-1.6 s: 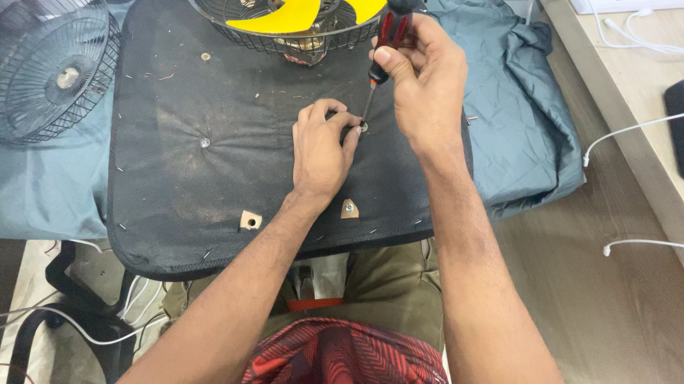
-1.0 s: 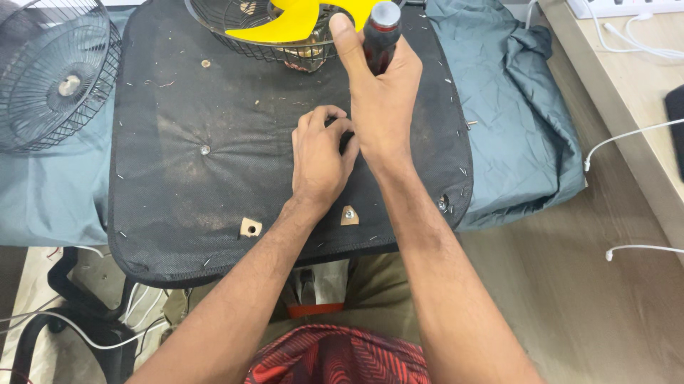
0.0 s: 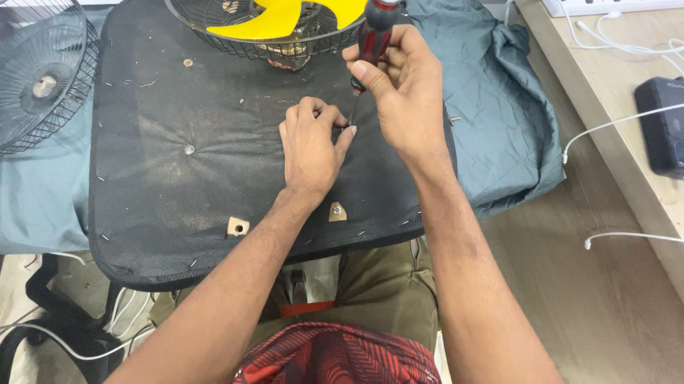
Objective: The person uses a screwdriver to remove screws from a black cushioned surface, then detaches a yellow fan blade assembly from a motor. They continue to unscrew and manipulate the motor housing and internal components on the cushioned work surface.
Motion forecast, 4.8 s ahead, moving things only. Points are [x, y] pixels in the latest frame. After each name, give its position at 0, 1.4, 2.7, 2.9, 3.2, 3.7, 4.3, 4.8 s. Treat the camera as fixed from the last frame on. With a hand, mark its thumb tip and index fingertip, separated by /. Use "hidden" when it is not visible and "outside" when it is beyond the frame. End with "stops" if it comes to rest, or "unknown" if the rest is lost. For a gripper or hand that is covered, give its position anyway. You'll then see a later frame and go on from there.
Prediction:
right hand: [355, 68]/[371, 44] [360, 67]/[382, 33] [363, 72]/[379, 27] [353, 72]/[367, 33] [347, 74]/[366, 43] [362, 73]/[371, 41] [353, 71]/[368, 50] [362, 72]/[371, 35]

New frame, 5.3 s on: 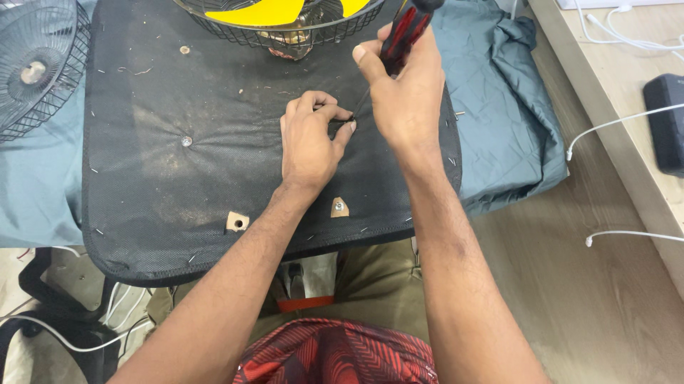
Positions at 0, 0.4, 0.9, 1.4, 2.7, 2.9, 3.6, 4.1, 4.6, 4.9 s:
red and black screwdriver: [398, 45] [396, 39] [379, 35] [379, 30] [385, 33] [386, 38] [375, 35] [391, 39] stops
left hand: [351, 129]/[348, 117] [352, 127]/[348, 114] [350, 127]/[347, 112] [347, 127]/[344, 113] [350, 129]/[342, 119] [352, 129]/[347, 115] [350, 129]/[343, 118] [300, 129]/[321, 105] [310, 118]/[308, 107] [342, 138]/[340, 121]
right hand: [361, 51]/[387, 31] [365, 55]/[391, 9] [352, 55]/[370, 24] [350, 57]/[365, 26] [366, 59]/[378, 26] [355, 59]/[371, 32] [362, 65]/[370, 25] [366, 63]/[385, 31] [361, 65]/[378, 41] [366, 59]/[385, 17]

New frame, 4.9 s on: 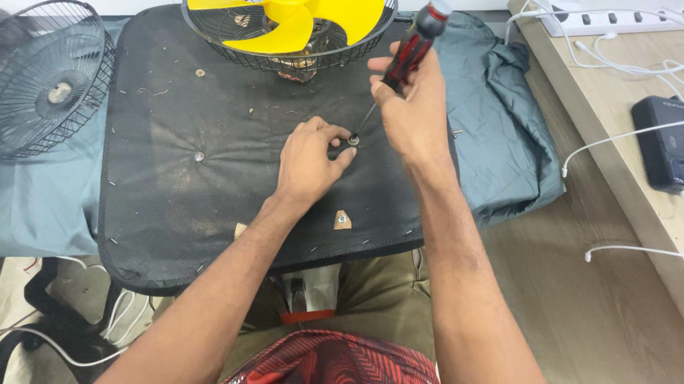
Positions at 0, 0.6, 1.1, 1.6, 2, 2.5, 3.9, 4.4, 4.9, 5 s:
red and black screwdriver: [403, 64] [498, 12] [464, 16] [417, 72] [395, 74] [409, 27] outside outside outside outside
left hand: [352, 153]/[350, 137] [134, 62]/[146, 60] [248, 92]/[252, 95] [357, 145]/[353, 130] [359, 145]/[357, 136] [367, 129]/[365, 120] [364, 130]/[367, 106] outside outside outside
right hand: [376, 80]/[395, 42] outside outside [393, 74]/[398, 66] [368, 87]/[376, 64] [374, 67]/[387, 19] [394, 7]/outside outside outside outside

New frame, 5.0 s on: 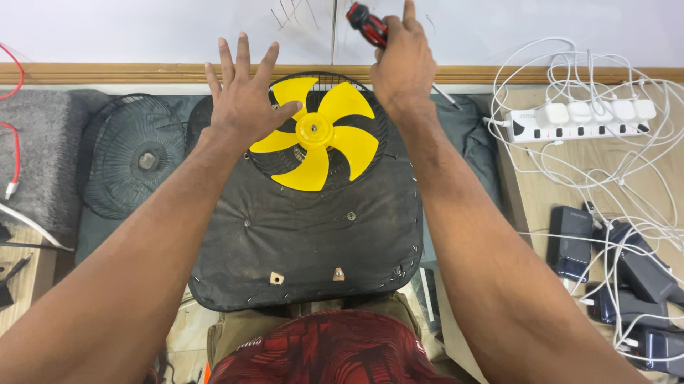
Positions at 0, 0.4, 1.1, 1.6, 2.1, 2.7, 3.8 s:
red and black screwdriver: [381, 37] [358, 75] [390, 82] [374, 61] [375, 65] [404, 164] [394, 189]
left hand: [296, 110]/[273, 46] [296, 115]/[268, 63] [182, 56]/[240, 24] [175, 55]/[231, 19] [224, 41]/[246, 41] [346, 242]/[351, 225] [350, 229]/[352, 210]
right hand: [385, 54]/[388, 26] [361, 90]/[362, 47] [393, 57]/[380, 37] [377, 34]/[365, 9] [367, 44]/[365, 18] [394, 170]/[401, 176] [379, 194]/[392, 188]

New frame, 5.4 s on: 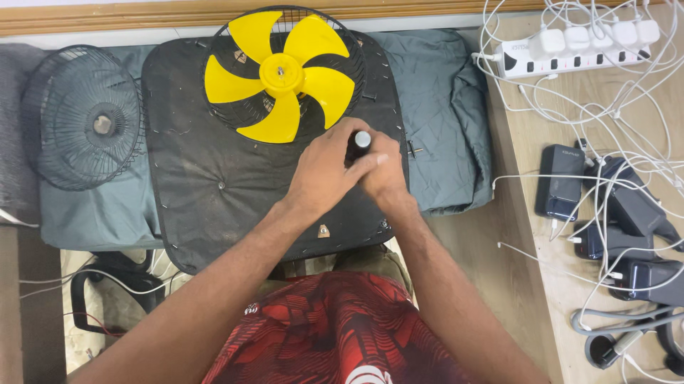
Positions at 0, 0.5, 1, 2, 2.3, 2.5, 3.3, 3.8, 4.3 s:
red and black screwdriver: [356, 148] [357, 148] [357, 148] [361, 157] [356, 146] [361, 161] [351, 188] [349, 186] [356, 178]
left hand: [374, 156]/[363, 135] [363, 155]/[344, 139] [365, 158]/[354, 141] [322, 198]/[318, 184] [335, 204]/[329, 187] [334, 196]/[329, 189] [327, 200]/[322, 196] [327, 201]/[322, 197] [328, 193]/[324, 190]

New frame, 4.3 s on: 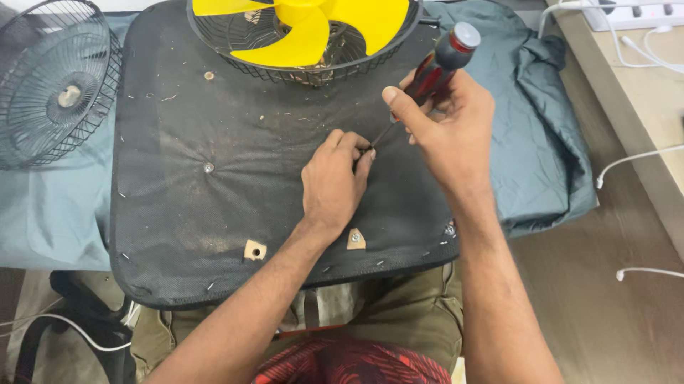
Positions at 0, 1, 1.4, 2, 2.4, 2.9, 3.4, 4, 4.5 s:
red and black screwdriver: [425, 83] [438, 137] [414, 146] [364, 121] [363, 127] [386, 131] [402, 112] [510, 88] [457, 91]
left hand: [370, 154]/[364, 151] [370, 172]/[365, 163] [348, 228]/[345, 233] [333, 322]/[333, 316] [319, 337]/[319, 331] [292, 356]/[292, 347] [287, 357]/[292, 342] [376, 184]/[365, 142] [377, 162]/[374, 149]
right hand: [391, 94]/[406, 90] [402, 144]/[411, 136] [376, 152]/[389, 141] [324, 138]/[335, 118] [328, 145]/[335, 131] [350, 145]/[353, 137] [389, 111]/[371, 118] [507, 60]/[507, 78] [436, 85]/[453, 88]

